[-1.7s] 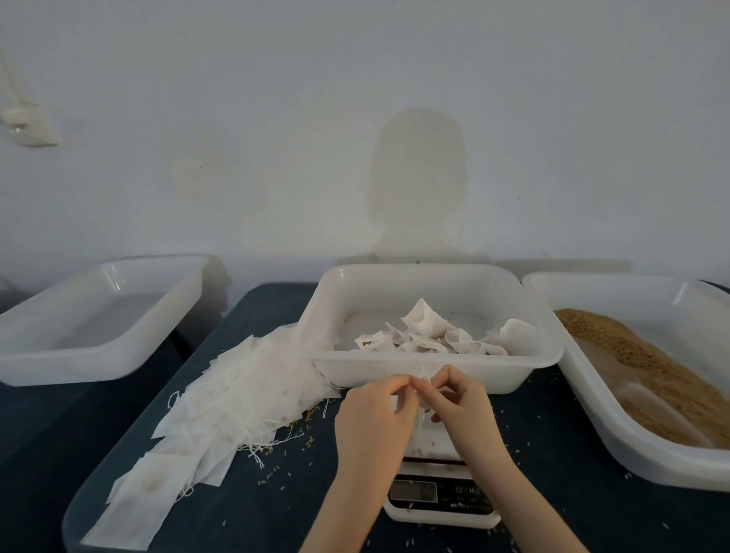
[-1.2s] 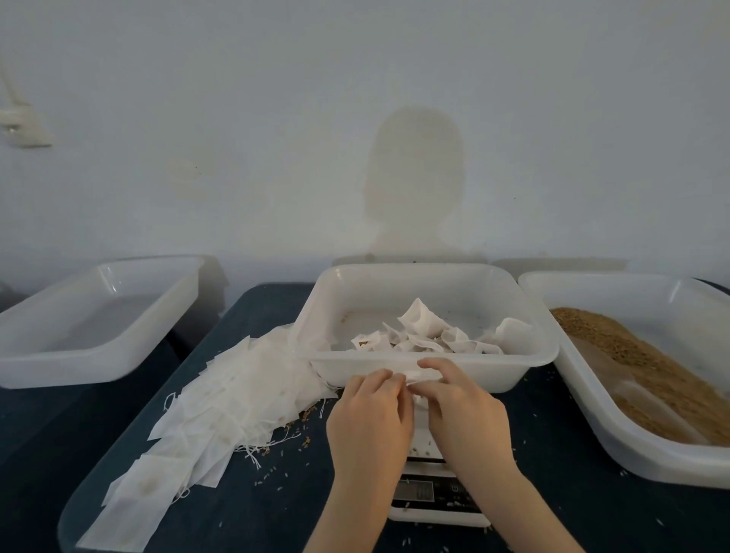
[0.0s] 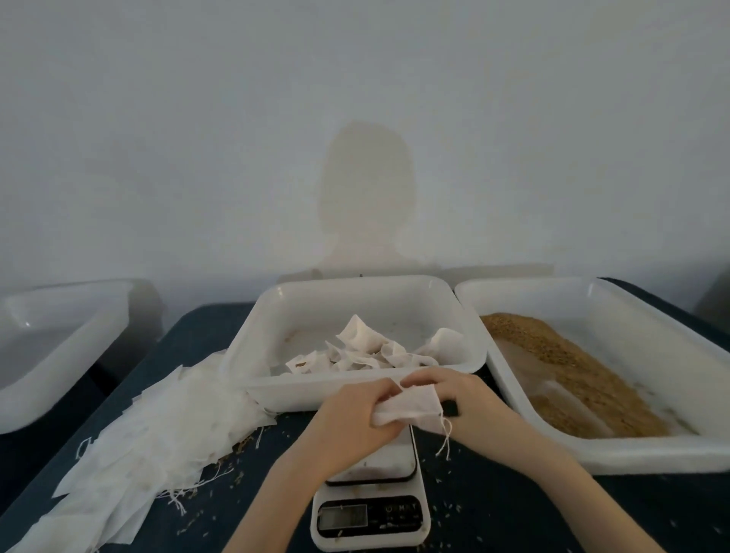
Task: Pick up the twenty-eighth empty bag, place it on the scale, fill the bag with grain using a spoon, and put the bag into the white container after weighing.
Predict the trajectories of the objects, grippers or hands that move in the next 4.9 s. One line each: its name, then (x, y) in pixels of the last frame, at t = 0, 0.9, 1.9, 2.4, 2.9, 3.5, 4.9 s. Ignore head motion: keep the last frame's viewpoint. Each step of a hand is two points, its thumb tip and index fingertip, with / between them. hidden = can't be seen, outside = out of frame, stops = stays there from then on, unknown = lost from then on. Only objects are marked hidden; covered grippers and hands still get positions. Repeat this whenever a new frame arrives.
white drawstring bag: (406, 409) (427, 412) (468, 400) (460, 408) (459, 407) (413, 385) (372, 393)
clear plastic scoop: (541, 385) (541, 385) (559, 377) (527, 364) (541, 341) (500, 306) (418, 366)
left hand: (413, 415)/(413, 401) (447, 433)/(443, 411) (478, 417)/(479, 399) (470, 422)/(467, 408) (468, 418)/(466, 406) (423, 398)/(420, 364) (397, 405)/(372, 359)
right hand: (405, 415)/(388, 402) (439, 408)/(424, 407) (586, 361)/(595, 363) (542, 356)/(555, 367) (559, 341)/(560, 350) (521, 320)/(518, 315) (456, 341)/(424, 330)

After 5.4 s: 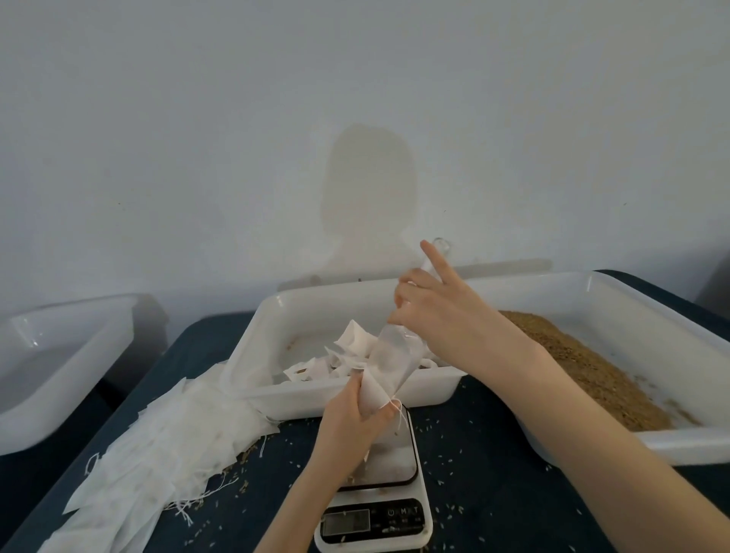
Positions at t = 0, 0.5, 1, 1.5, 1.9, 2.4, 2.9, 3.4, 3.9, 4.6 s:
white drawstring bag: (378, 398) (381, 387) (409, 391) (417, 393) (418, 393) (416, 395) (410, 398) (398, 391) (391, 394) (392, 394)
clear plastic scoop: (398, 345) (440, 352) (547, 347) (575, 367) (557, 360) (575, 366) (559, 347) (476, 344) (444, 373) (418, 343)
left hand: (397, 398)/(369, 376) (404, 390)/(386, 368) (434, 399)/(417, 370) (443, 403)/(430, 377) (446, 402)/(433, 373) (443, 402)/(430, 378) (436, 404)/(418, 373) (420, 399)/(407, 376) (417, 404)/(398, 373) (414, 398)/(388, 404)
right hand: (439, 300)/(402, 315) (488, 332)/(456, 321) (614, 356)/(575, 338) (618, 357)/(603, 349) (620, 361)/(578, 341) (612, 362)/(587, 346) (624, 355)/(586, 327) (530, 338)/(504, 321) (490, 355)/(455, 343) (454, 313)/(428, 314)

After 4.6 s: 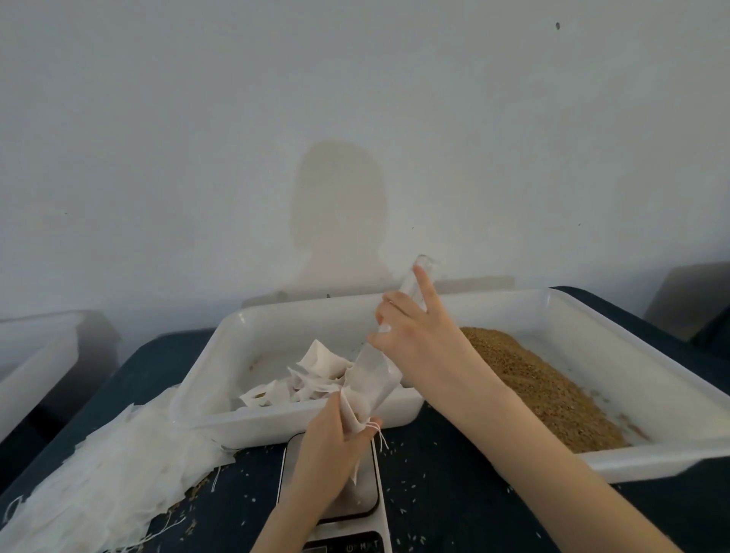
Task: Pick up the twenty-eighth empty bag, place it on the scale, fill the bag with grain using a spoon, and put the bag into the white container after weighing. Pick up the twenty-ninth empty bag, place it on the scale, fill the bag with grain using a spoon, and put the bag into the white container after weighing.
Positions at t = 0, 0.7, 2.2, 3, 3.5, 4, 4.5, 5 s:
white drawstring bag: (356, 417) (347, 408) (319, 451) (317, 450) (316, 450) (313, 453) (257, 330) (257, 380)
clear plastic scoop: (378, 367) (390, 361) (487, 397) stops
left hand: (376, 421)/(349, 429) (357, 399)/(354, 405) (285, 435)/(294, 428) (239, 462)/(251, 456) (281, 452)/(283, 454) (306, 427)/(296, 446) (251, 337)/(252, 350) (187, 386)/(196, 392)
right hand: (414, 335)/(389, 335) (456, 336)/(415, 320) (369, 418)/(376, 442) (383, 438)/(379, 452) (384, 439)/(378, 452) (361, 435)/(355, 447) (377, 444)/(371, 459) (374, 453)/(365, 460)

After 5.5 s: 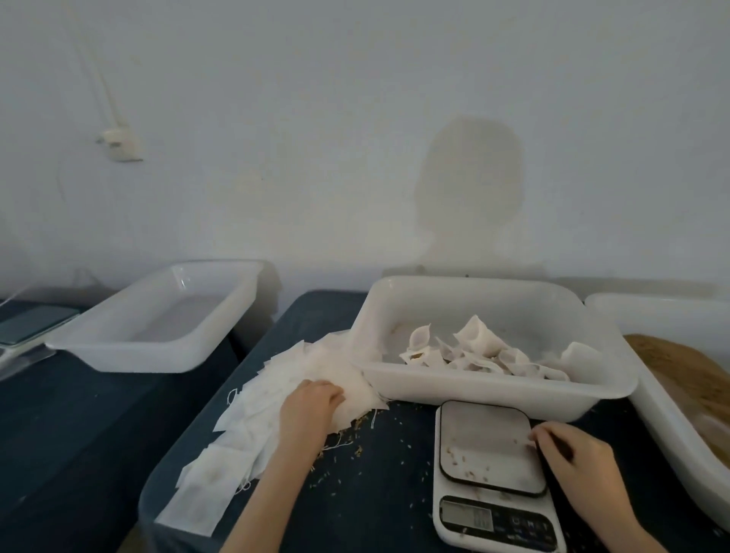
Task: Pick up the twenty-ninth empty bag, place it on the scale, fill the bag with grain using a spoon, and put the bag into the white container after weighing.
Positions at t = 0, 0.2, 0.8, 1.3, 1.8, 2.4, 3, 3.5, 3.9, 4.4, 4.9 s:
white drawstring bag: hidden (337, 384) (425, 381) (468, 413) (477, 416) (493, 441) (485, 429) (538, 414) (618, 413) stops
clear plastic scoop: (701, 416) (701, 416) (701, 416) (701, 416) (701, 416) (701, 416) (701, 416) (703, 414) (704, 413) outside outside
left hand: (342, 386)/(343, 386) (323, 369)/(333, 368) (397, 368)/(406, 362) (480, 381)/(479, 390) (472, 386)/(462, 401) (486, 383)/(472, 392) (509, 440)/(497, 419) (553, 428)/(541, 408) (635, 428)/(623, 401) (635, 427)/(625, 402) (640, 429)/(626, 408)
right hand: (534, 439)/(526, 441) (520, 432)/(513, 437) (431, 409)/(426, 423) (466, 387)/(473, 422) (488, 406)/(490, 412) (482, 414)/(474, 420) (496, 417)/(494, 436) (600, 392)/(598, 396) (720, 423)/outside outside outside

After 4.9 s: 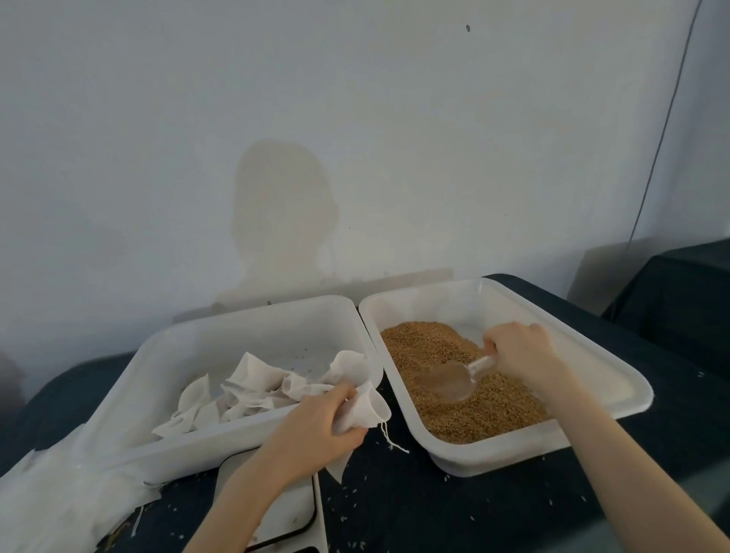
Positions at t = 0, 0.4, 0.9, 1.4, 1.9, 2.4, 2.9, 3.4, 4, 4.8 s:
white drawstring bag: (359, 415) (358, 418) (357, 420) (358, 422) (334, 408) (325, 404) (337, 403) (355, 414) (355, 402) (372, 395)
clear plastic scoop: (451, 380) (453, 383) (454, 356) (452, 360) (413, 351) (383, 374) (393, 378) (391, 368) (373, 345) (395, 341)
left hand: (370, 425)/(362, 408) (368, 428)/(357, 420) (365, 434)/(352, 429) (367, 435)/(351, 432) (345, 420)/(337, 404) (337, 412)/(323, 395) (359, 411)/(341, 385) (384, 415)/(360, 385) (378, 394)/(356, 381) (394, 386)/(365, 385)
right hand: (497, 351)/(489, 352) (507, 374)/(500, 376) (511, 356)/(504, 352) (510, 359)/(500, 353) (479, 357)/(459, 349) (464, 365)/(432, 359) (473, 358)/(437, 355) (441, 315)/(420, 321) (417, 276)/(399, 281) (439, 279)/(420, 281)

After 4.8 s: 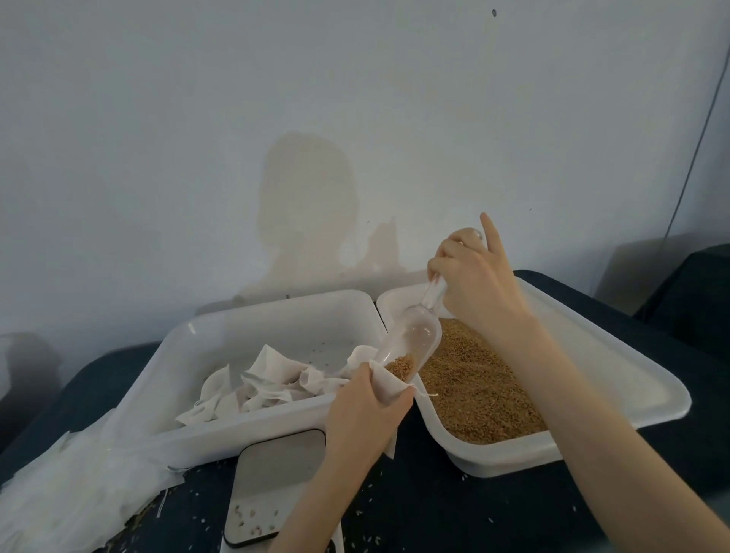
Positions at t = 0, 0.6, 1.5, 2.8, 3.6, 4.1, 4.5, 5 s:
white drawstring bag: (389, 391) (390, 388) (338, 432) (274, 468) (274, 468) (263, 450) (291, 417) (326, 392)
clear plastic scoop: (413, 337) (411, 332) (446, 346) (437, 382) stops
left hand: (411, 383)/(382, 381) (410, 380)/(383, 380) (337, 416)/(343, 426) (205, 467)/(220, 466) (214, 468)/(224, 468) (264, 475)/(236, 428) (331, 433)/(253, 373) (340, 417)/(332, 418)
right hand: (460, 274)/(439, 277) (460, 264)/(440, 272) (485, 359)/(499, 376) (348, 438)/(355, 459) (293, 454)/(311, 471) (268, 427)/(272, 446) (280, 392)/(300, 412) (432, 343)/(446, 362)

